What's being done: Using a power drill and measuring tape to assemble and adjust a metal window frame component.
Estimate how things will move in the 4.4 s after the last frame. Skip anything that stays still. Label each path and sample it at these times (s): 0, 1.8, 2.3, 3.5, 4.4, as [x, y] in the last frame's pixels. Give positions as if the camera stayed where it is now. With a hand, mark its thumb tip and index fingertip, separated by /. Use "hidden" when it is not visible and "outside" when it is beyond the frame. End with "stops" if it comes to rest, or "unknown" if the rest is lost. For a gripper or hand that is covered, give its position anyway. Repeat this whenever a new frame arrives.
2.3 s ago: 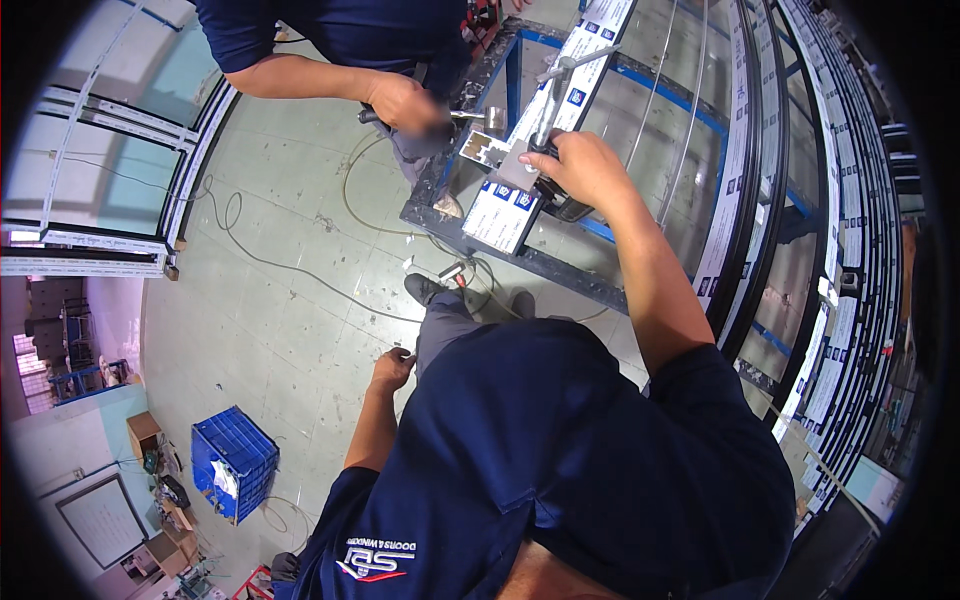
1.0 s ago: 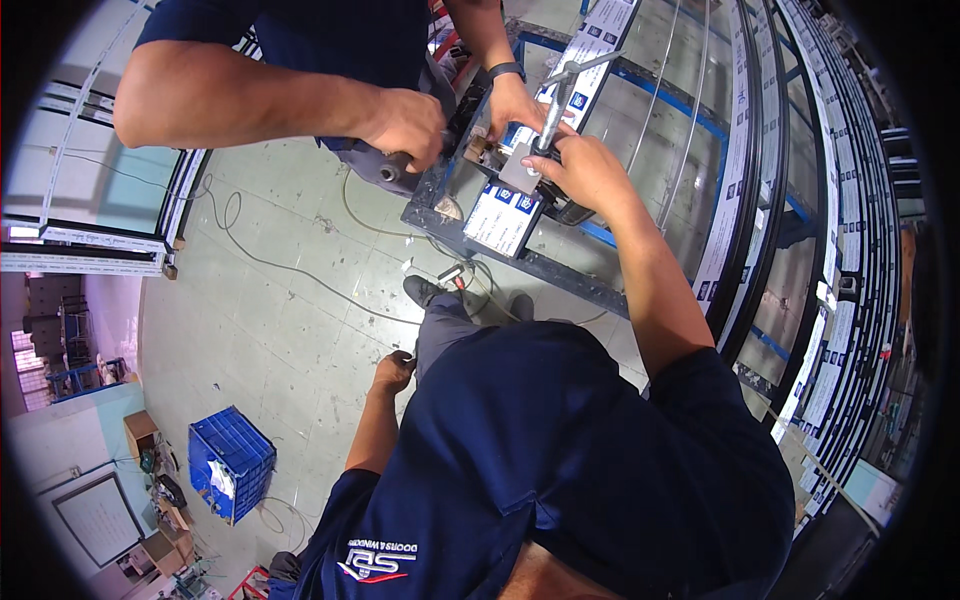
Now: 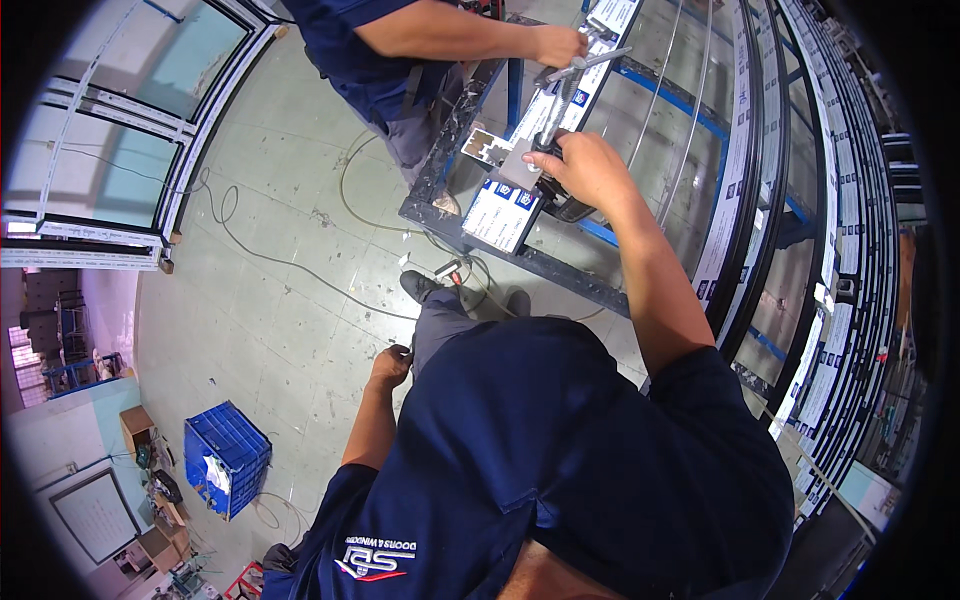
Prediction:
left hand: [414, 355]/[406, 352] [387, 332]/[382, 327] [414, 299]/[406, 293] [406, 355]/[398, 350] [409, 360]/[401, 355]

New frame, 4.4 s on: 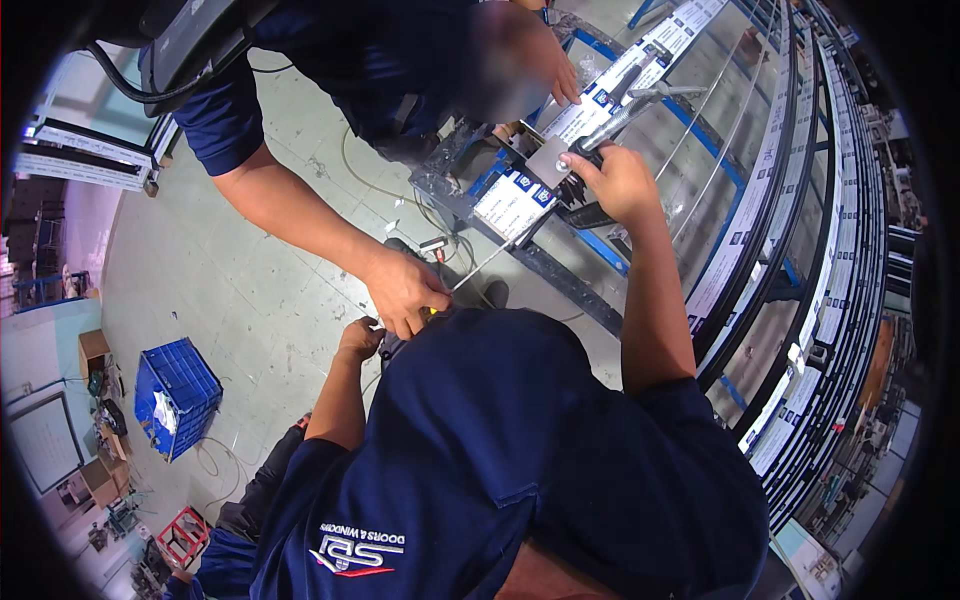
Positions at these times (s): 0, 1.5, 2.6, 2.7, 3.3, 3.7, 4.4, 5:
left hand: [384, 332]/[375, 325] [403, 350]/[394, 346] [402, 349]/[395, 345] [402, 347]/[396, 343] [425, 351]/[415, 350] [472, 325]/[451, 319] [465, 319]/[445, 318] [467, 318]/[448, 315]

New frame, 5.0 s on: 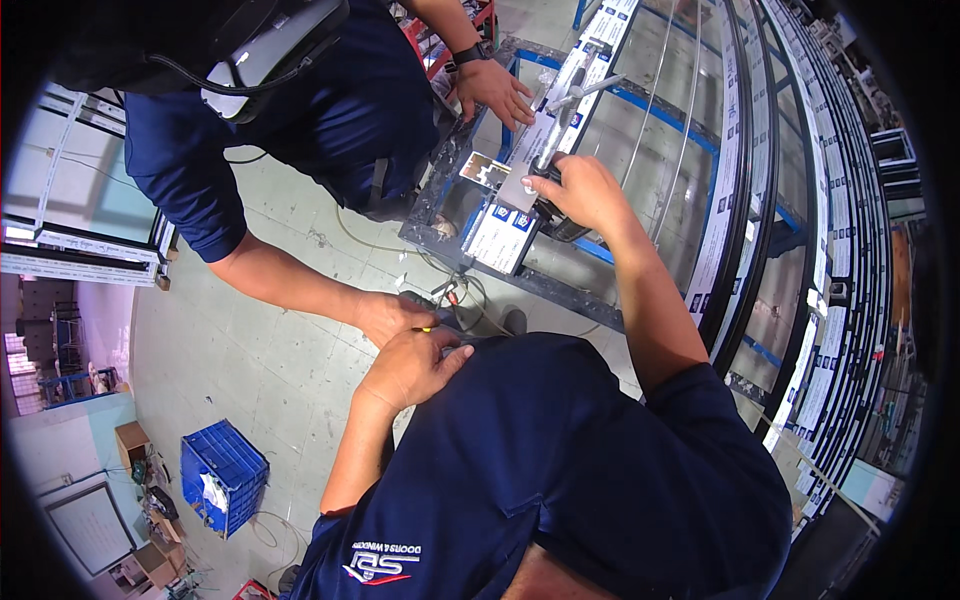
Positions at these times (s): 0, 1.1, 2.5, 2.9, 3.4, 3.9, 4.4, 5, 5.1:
metal C-clamp with T-handle: hidden [550, 149] [543, 162] [548, 173] hidden hidden hidden [567, 149] [567, 156]
left hand: [469, 349]/[454, 351] [596, 185]/[576, 106] unknown

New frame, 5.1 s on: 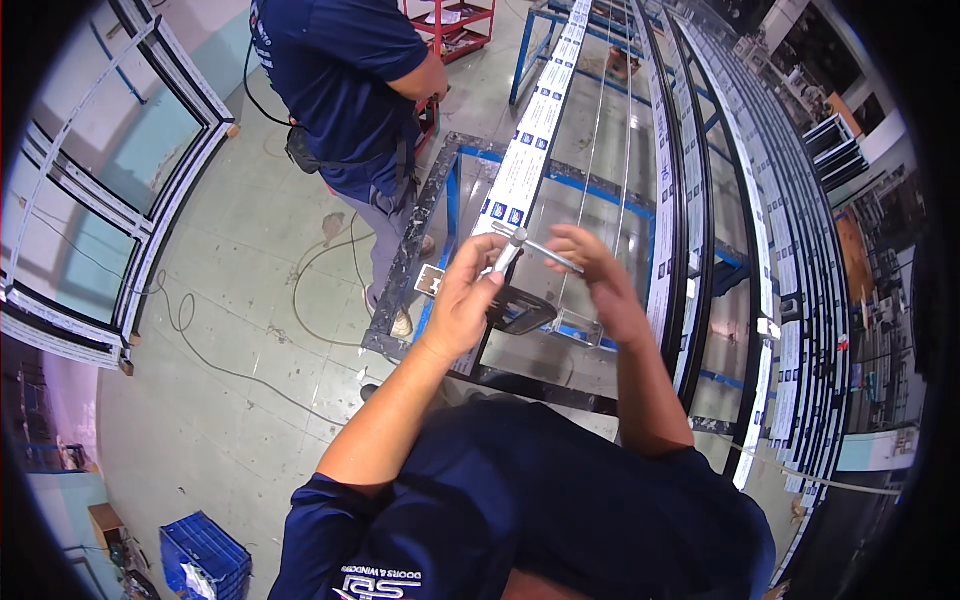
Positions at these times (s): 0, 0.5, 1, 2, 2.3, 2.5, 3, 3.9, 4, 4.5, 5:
metal C-clamp with T-handle: [511, 288] [525, 299] [542, 294] [526, 302] [531, 313] [535, 311] [516, 301] hidden hidden hidden [509, 323]
teal and black cordless drill: hidden hidden hidden hidden hidden hidden hidden [319, 93] [324, 98] [308, 89] [250, 171]
left hand: [501, 266]/[505, 242] [530, 278]/[525, 287] [524, 275]/[519, 276] [525, 269]/[518, 274] [531, 272]/[520, 275] [539, 283]/[531, 270] [355, 407]/[362, 397] [311, 102]/[318, 88] [318, 102]/[327, 89] [308, 93]/[314, 81] [250, 187]/[254, 178]
right hand: [560, 283]/[553, 241] [506, 243]/[529, 245] [494, 230]/[532, 253] [490, 230]/[541, 261] [487, 231]/[533, 264] [494, 217]/[542, 244] [531, 232]/[571, 240] [459, 435]/[481, 472] [424, 444]/[450, 467] [354, 406]/[376, 434] [382, 354]/[398, 394]

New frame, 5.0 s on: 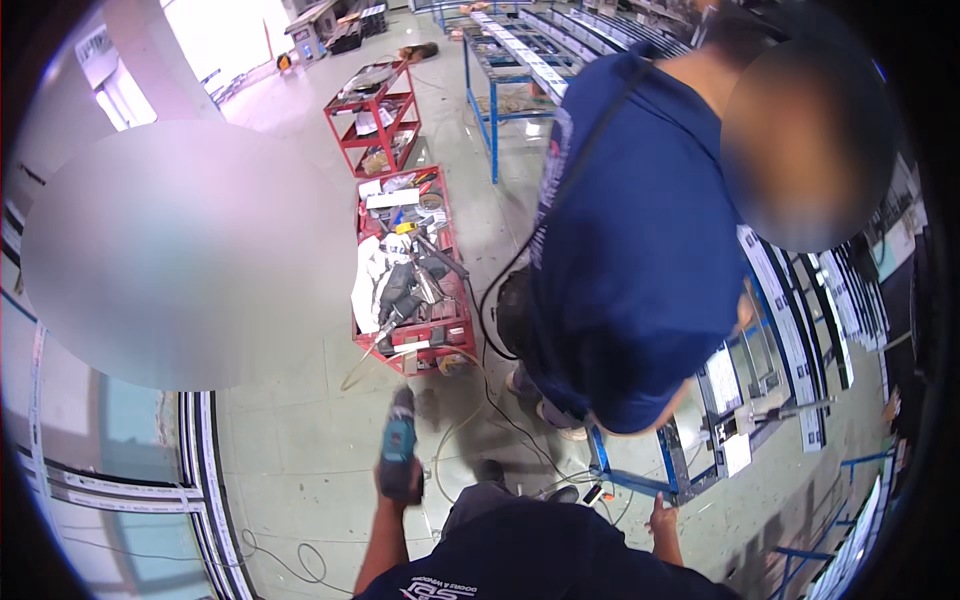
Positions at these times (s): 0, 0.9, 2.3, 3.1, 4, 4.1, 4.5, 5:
teal and black cordless drill: [398, 447] [624, 510] [673, 471] [683, 466] [710, 465] stops
left hand: [421, 465]/[412, 451] [620, 515]/[633, 484] [666, 468]/[688, 443] [673, 473]/[695, 438] [701, 465]/[724, 435] stops
right hand: [668, 490]/[684, 501] [684, 483]/[661, 483] [722, 448]/[706, 445] [715, 438]/[724, 433] [715, 439]/[725, 432] [714, 440]/[725, 432] [713, 445]/[727, 431] [723, 426]/[753, 413]

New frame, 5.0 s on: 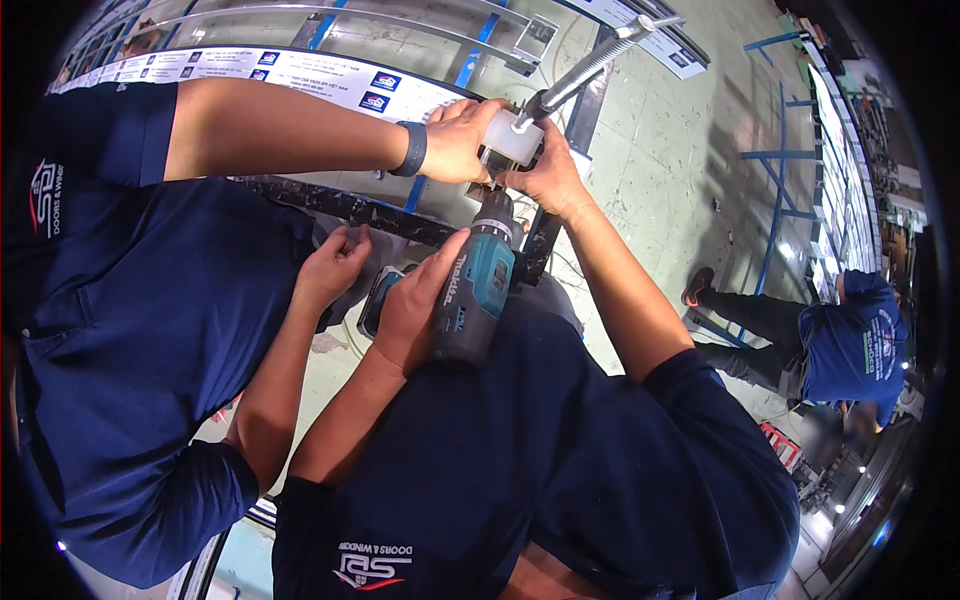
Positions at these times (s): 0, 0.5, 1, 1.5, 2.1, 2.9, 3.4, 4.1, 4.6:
left hand: [470, 289]/[465, 228] [469, 286]/[468, 225] [465, 287]/[465, 225] [468, 289]/[468, 226] [490, 204]/[495, 130] [487, 177]/[499, 114] [467, 291]/[467, 226] [460, 294]/[454, 229] [464, 294]/[459, 229]
right hand: [497, 179]/[541, 119] [503, 171]/[541, 116] [513, 204]/[547, 120] [510, 208]/[543, 121] [507, 208]/[544, 121] stops

